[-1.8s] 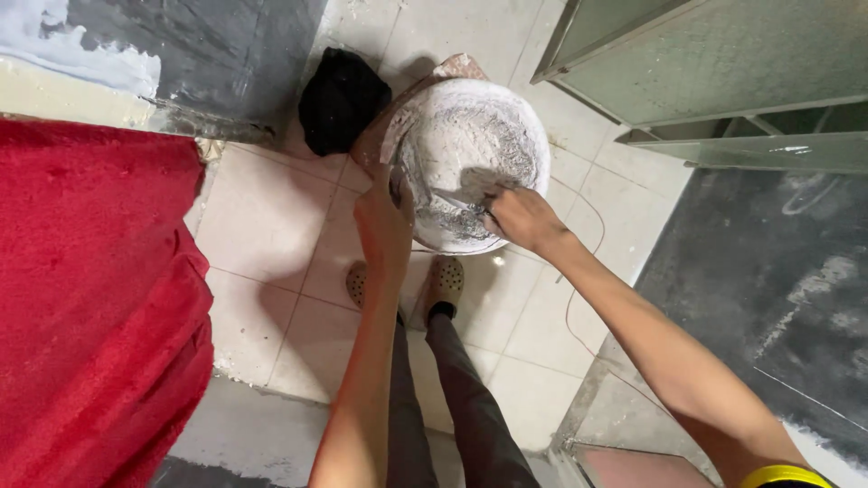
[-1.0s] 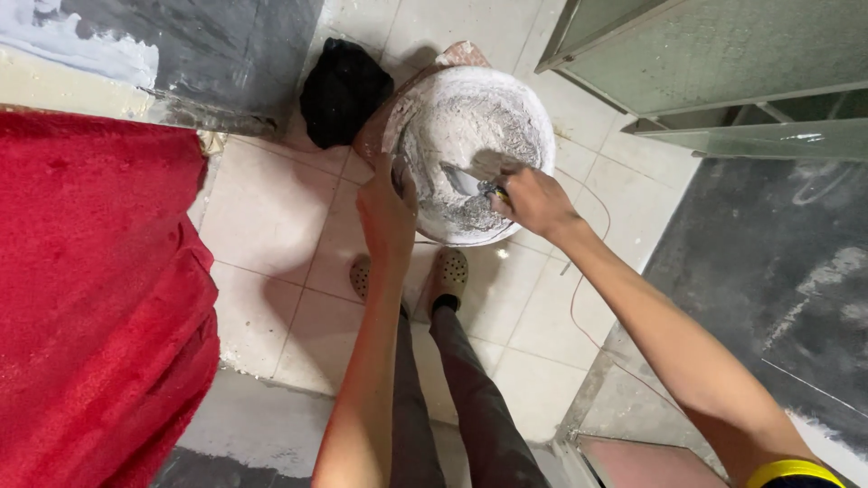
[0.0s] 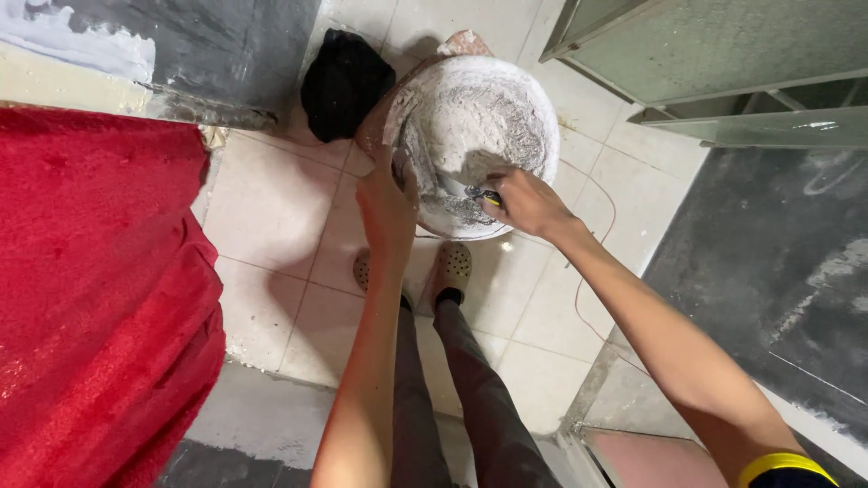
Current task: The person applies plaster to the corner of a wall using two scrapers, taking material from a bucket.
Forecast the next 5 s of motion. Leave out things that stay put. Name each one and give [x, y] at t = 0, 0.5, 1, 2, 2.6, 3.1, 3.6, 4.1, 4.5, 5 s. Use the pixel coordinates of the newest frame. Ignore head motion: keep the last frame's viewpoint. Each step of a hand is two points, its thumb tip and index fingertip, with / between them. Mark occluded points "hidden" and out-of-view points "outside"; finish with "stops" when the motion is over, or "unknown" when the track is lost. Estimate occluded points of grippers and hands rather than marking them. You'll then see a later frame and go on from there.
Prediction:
wide maroon plaster scraper: [399, 130] [384, 155] [383, 119] hidden hidden hidden hidden hidden hidden hidden
putty knife with black and yellow handle: [473, 192] [496, 185] [579, 160] hidden hidden hidden hidden hidden hidden hidden
left hand: [408, 162]/[400, 158] [394, 163]/[379, 148] [372, 167]/[334, 168] unknown
right hand: [484, 205]/[492, 195] [517, 199]/[515, 194] [600, 199]/[578, 197] unknown

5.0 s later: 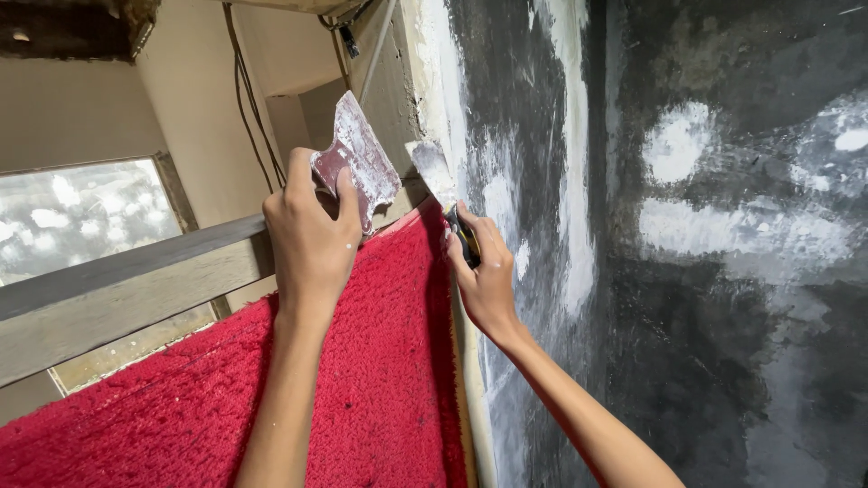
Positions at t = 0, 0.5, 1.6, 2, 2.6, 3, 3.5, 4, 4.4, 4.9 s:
putty knife with black and yellow handle: [445, 197] [441, 185] [444, 201] [442, 203] [461, 204] [467, 199] [464, 200] [473, 198] stops
right hand: [452, 236]/[458, 208] [448, 225]/[452, 197] [456, 238]/[458, 211] [452, 243]/[455, 215] [470, 229]/[473, 204] [484, 227]/[464, 217] [484, 226]/[466, 215] [491, 223]/[471, 215] stops

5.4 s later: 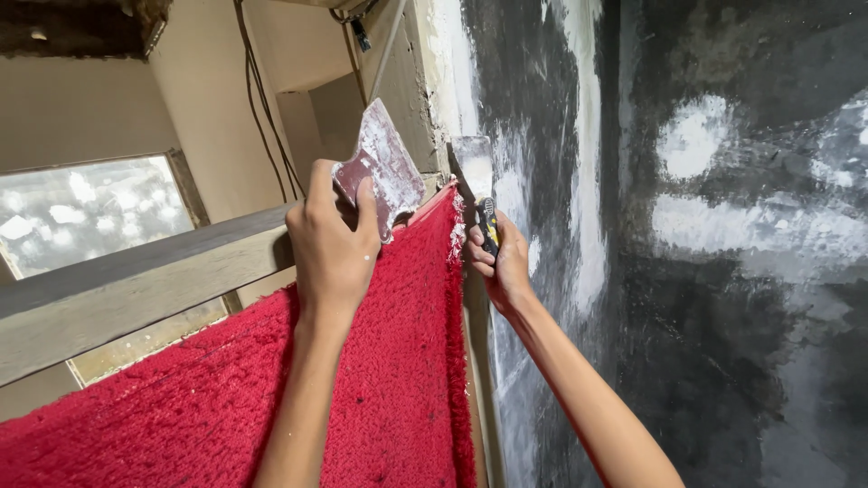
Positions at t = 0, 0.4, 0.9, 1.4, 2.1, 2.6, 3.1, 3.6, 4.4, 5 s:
wide maroon plaster scraper: [381, 168] [380, 170] [381, 174] [409, 201] [619, 448] outside outside outside outside outside
putty knife with black and yellow handle: [481, 192] [487, 191] [484, 190] [510, 220] [701, 446] outside outside outside outside outside
left hand: [363, 178]/[351, 177] [363, 179]/[351, 179] [365, 184]/[354, 185] [393, 211]/[379, 188] [608, 456]/[598, 458] outside outside outside outside outside
right hand: [497, 217]/[476, 205] [505, 216]/[484, 207] [501, 213]/[481, 207] [532, 244]/[512, 239] [728, 483]/[715, 461] outside outside outside outside outside

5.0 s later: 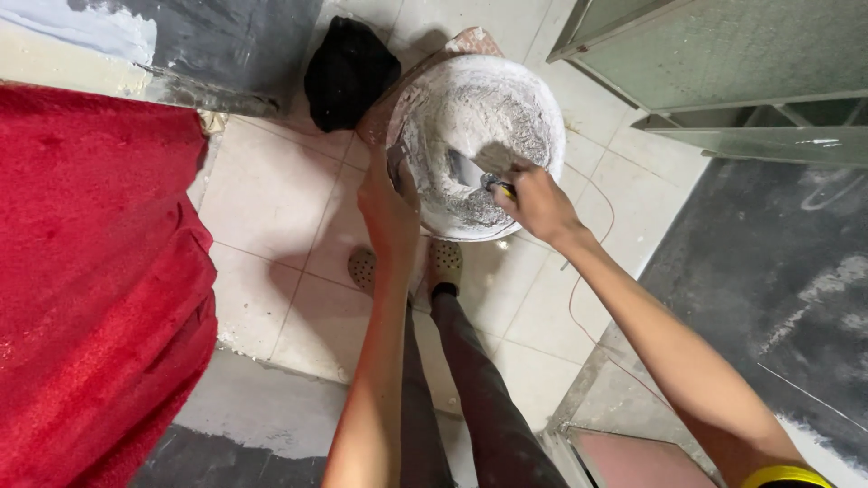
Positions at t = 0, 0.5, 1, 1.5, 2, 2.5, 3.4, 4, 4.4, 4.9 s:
wide maroon plaster scraper: [397, 155] [397, 158] [372, 182] hidden hidden hidden hidden hidden hidden hidden
putty knife with black and yellow handle: [480, 178] [474, 189] [517, 170] hidden hidden hidden hidden hidden hidden hidden
left hand: [400, 165]/[390, 141] [401, 165]/[389, 135] [385, 175]/[361, 151] unknown
right hand: [495, 192]/[498, 187] [491, 200]/[486, 188] [549, 191]/[532, 193] unknown

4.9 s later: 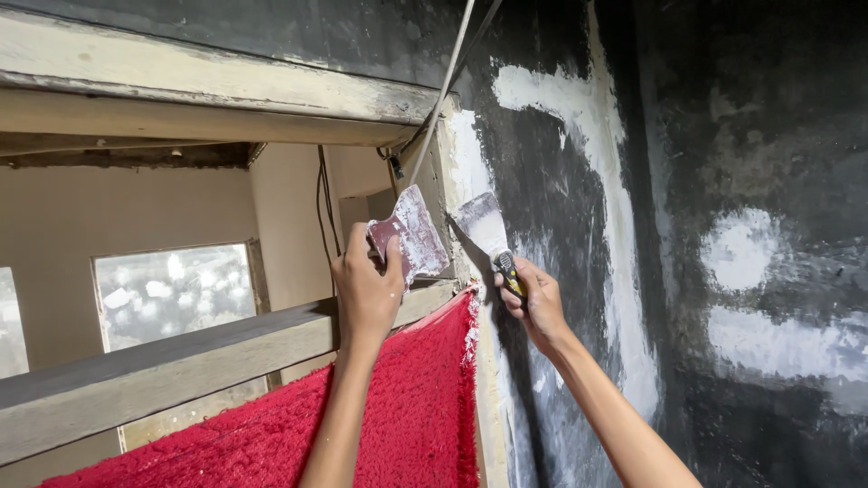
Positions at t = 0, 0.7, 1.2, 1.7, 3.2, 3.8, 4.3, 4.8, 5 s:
wide maroon plaster scraper: [411, 235] [428, 216] [432, 238] [473, 442] outside outside outside outside outside
putty knife with black and yellow handle: [495, 248] [499, 256] [512, 261] [553, 438] outside outside outside outside outside
left hand: [392, 236]/[381, 239] [415, 223]/[400, 234] [414, 246]/[404, 250] [455, 466]/[448, 465] outside outside outside outside outside
right hand: [518, 262]/[499, 258] [522, 270]/[502, 267] [530, 282]/[516, 268] [573, 469]/[546, 460] outside outside outside outside outside

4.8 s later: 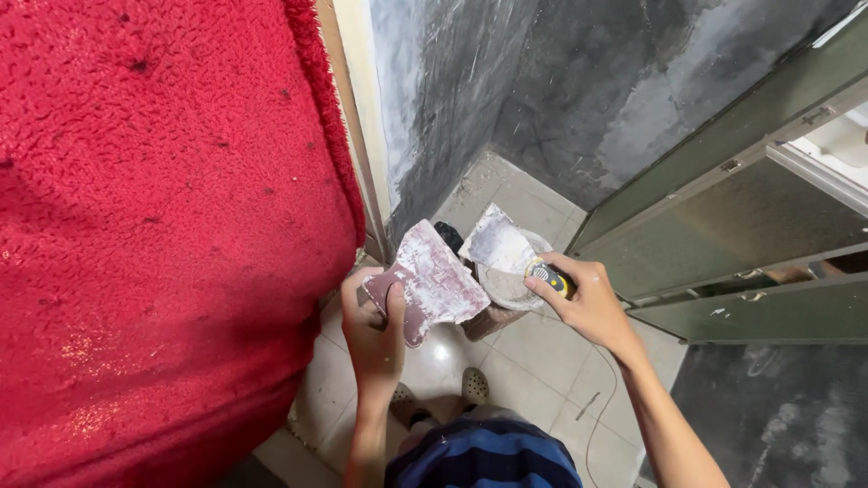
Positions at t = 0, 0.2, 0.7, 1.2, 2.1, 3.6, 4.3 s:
wide maroon plaster scraper: [427, 281] [431, 284] [425, 283] [428, 283] [409, 266] hidden hidden
putty knife with black and yellow handle: [518, 259] [503, 268] [496, 277] [486, 314] [478, 288] outside hidden
right hand: [528, 280]/[534, 264] [506, 292]/[512, 277] [499, 302]/[503, 286] [480, 328]/[485, 302] [480, 315]/[472, 307] outside unknown

